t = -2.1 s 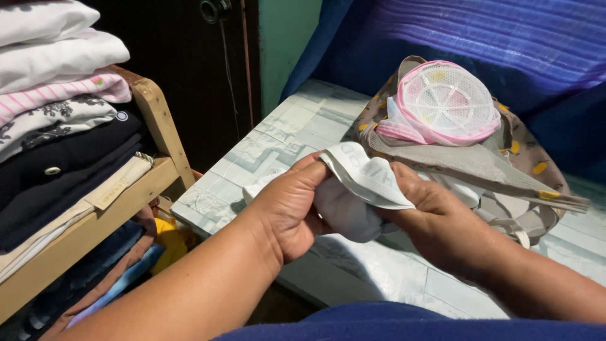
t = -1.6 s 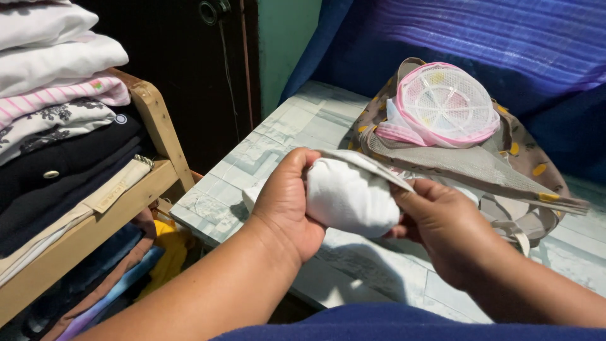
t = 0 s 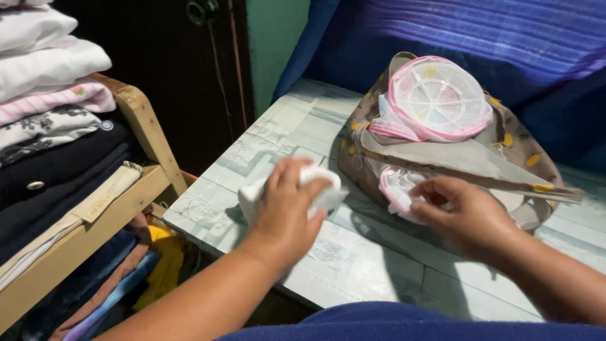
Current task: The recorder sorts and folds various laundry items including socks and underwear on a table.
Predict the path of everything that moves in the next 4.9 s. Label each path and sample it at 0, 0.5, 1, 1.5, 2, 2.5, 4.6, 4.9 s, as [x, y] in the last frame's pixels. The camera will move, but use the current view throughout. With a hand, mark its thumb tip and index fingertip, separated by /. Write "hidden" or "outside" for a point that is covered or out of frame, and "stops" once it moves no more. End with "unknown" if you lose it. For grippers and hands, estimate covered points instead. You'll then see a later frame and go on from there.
rolled white underwear: [317, 188] [323, 189] [320, 194] [320, 194] [320, 194] [320, 194] [318, 197] [294, 173]
white pink-zippered mesh bag with white laundry: [405, 191] [405, 191] [417, 177] [450, 158] [430, 174] [448, 180] [435, 219] [435, 219]
brown laundry bag with yellow print: [454, 161] [450, 155] [441, 168] stops
folded white socks: [254, 199] [254, 199] [254, 199] [254, 199] [254, 199] [254, 199] [254, 195] [229, 179]
left hand: [322, 214]/[330, 185] [346, 224]/[346, 190] [325, 238]/[331, 196] [324, 237]/[330, 200] [324, 237]/[330, 200] [321, 238]/[327, 201] [317, 233]/[312, 168] [292, 202]/[292, 152]
right hand: [411, 207]/[417, 197] [417, 192]/[445, 140] [433, 180]/[430, 184] [478, 154]/[487, 143] [442, 161]/[451, 124] [404, 206]/[390, 184] unknown

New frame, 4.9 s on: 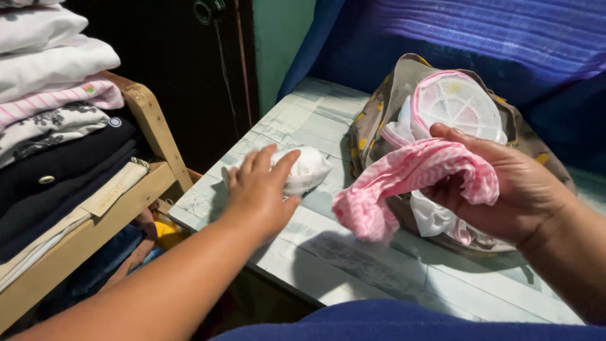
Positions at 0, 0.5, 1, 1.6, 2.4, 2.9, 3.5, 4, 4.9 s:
pink zigzag underwear: [412, 170] [370, 195] [338, 215] [371, 215] [338, 198] [368, 188] [360, 202] [372, 192] [312, 135]
left hand: [299, 198]/[300, 148] [318, 205]/[327, 193] [340, 189]/[347, 181] [280, 200]/[279, 178] [341, 189]/[347, 190] [318, 172]/[313, 154] [305, 174]/[309, 155] [250, 135]/[260, 131] [165, 9]/[202, 12]
right hand: [458, 129]/[434, 130] [432, 153]/[415, 158] [373, 208]/[364, 186] [390, 180]/[390, 190] [349, 238]/[344, 189] [405, 146]/[393, 146] [419, 144]/[404, 142] [489, 120]/[486, 110] [377, 192]/[353, 186]

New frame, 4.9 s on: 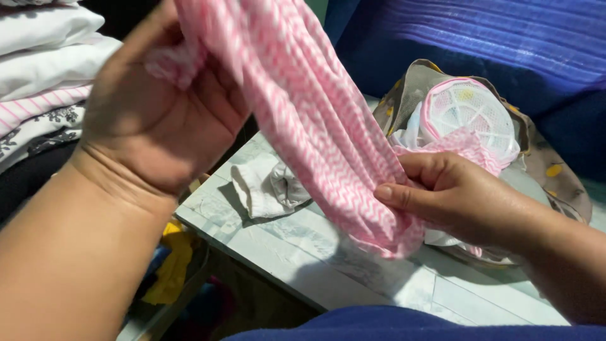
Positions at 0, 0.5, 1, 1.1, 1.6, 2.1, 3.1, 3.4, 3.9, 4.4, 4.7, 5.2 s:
pink zigzag underwear: [317, 133] [374, 170] [333, 165] [323, 170] [368, 187] [384, 207] [395, 191] [349, 164] [372, 150] [383, 195] [373, 158] [373, 174]
left hand: [176, 6]/[212, 10] [339, 161]/[358, 181] [242, 103]/[263, 110] [233, 95]/[253, 101] [352, 121]/[392, 142] [355, 147]/[375, 159] [317, 139]/[320, 147] [251, 63]/[276, 77] [213, 51]/[251, 61] [311, 96]/[345, 128] [262, 82]/[310, 99] [236, 102]/[255, 100]
right hand: [380, 191]/[357, 185] [392, 147]/[369, 160] [384, 181]/[375, 190] [384, 190]/[374, 198] [361, 193]/[351, 155] [417, 130]/[389, 132] [427, 127]/[407, 130] [474, 93]/[438, 98] [500, 79]/[454, 81] [461, 108]/[422, 129] [534, 69]/[471, 79] [512, 89]/[499, 85]

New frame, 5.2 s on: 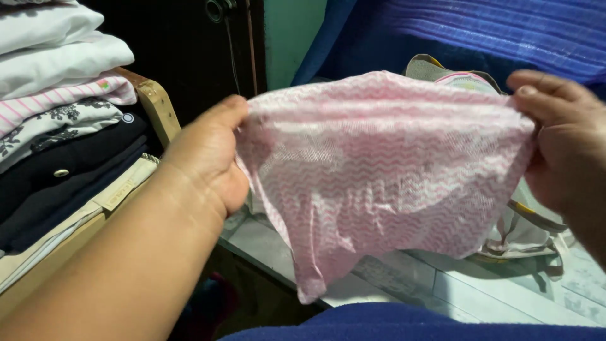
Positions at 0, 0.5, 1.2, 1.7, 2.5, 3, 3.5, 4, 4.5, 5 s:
pink zigzag underwear: [379, 170] [376, 175] [402, 208] [399, 179] [379, 204] [338, 216] [318, 225] [324, 241] [321, 238] [349, 208]
left hand: [242, 98]/[261, 96] [274, 124]/[267, 108] [407, 146]/[399, 98] [311, 169]/[321, 170] [281, 213]/[294, 207] [279, 213]/[274, 226] [262, 207]/[258, 189] [323, 246]/[324, 224] [339, 256]/[326, 207] [355, 219]/[328, 168]
right hand: [521, 85]/[508, 81] [484, 122]/[485, 106] [427, 148]/[402, 140] [519, 56]/[489, 56] [458, 214]/[445, 212] [419, 175]/[415, 185] [395, 196]/[402, 196] [344, 247]/[331, 203] [365, 222]/[379, 187] [381, 172]/[369, 164]

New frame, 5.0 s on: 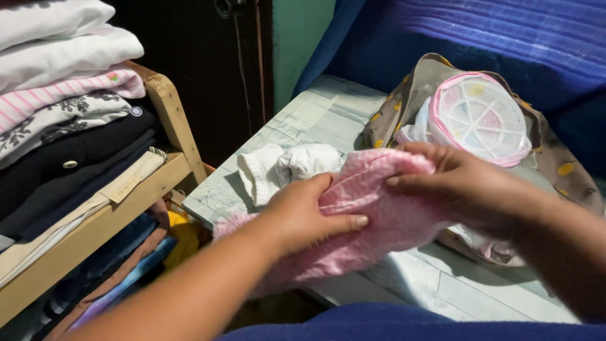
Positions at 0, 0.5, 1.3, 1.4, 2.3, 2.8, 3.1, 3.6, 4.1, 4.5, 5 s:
pink zigzag underwear: [355, 213] [472, 127] [455, 110] [436, 154] [368, 221] [349, 232] [339, 234] [362, 220] [348, 203] [342, 198] [342, 198]
left hand: [360, 224]/[334, 170] [391, 125]/[395, 122] [412, 117]/[404, 102] [391, 116]/[399, 110] [354, 231]/[339, 239] [340, 215]/[326, 227] [328, 218]/[316, 219] [367, 218]/[369, 195] [363, 239]/[365, 200] [360, 237]/[363, 199] [350, 232]/[357, 197]
right hand: [389, 179]/[376, 169] [514, 133]/[489, 109] [457, 119]/[431, 112] [454, 157]/[421, 149] [373, 176]/[366, 131] [348, 279]/[343, 200] [340, 290]/[334, 204] [377, 197]/[367, 177] [441, 216]/[437, 182] [452, 153]/[470, 112] [485, 134]/[484, 124]

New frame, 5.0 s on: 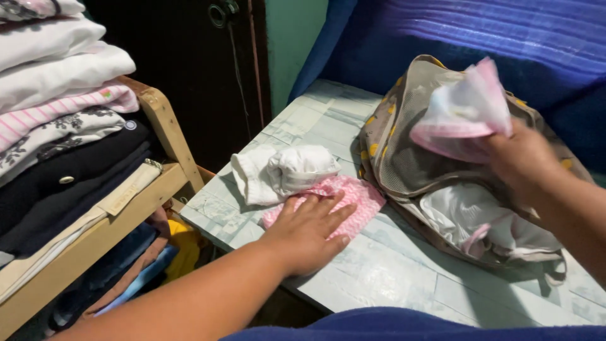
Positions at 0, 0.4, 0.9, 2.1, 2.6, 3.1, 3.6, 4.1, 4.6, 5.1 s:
round pink-rimmed mesh wash bag: [464, 114] [420, 89] [359, 179] [330, 82] [326, 123] stops
white pink-zippered mesh bag with white laundry: [469, 220] [469, 220] [469, 220] [469, 220] [471, 213] [473, 209] [514, 156] hidden [574, 340] [458, 271]
left hand: [346, 240]/[352, 204] [344, 242]/[352, 206] [329, 200]/[334, 205] [329, 247]/[332, 216] [331, 247]/[330, 222] [335, 244]/[341, 209] [361, 239]/[361, 192] [433, 206]/[431, 187] [336, 217]/[337, 202] [262, 175]/[272, 168]
right hand: [478, 136]/[477, 125] [449, 120]/[441, 107] [388, 233]/[357, 184] [352, 100]/[348, 77] [370, 170]/[367, 165] [462, 235]/[469, 177] [549, 127]/[535, 126] [514, 154]/[457, 151] [488, 158]/[471, 161] [467, 214]/[461, 209]

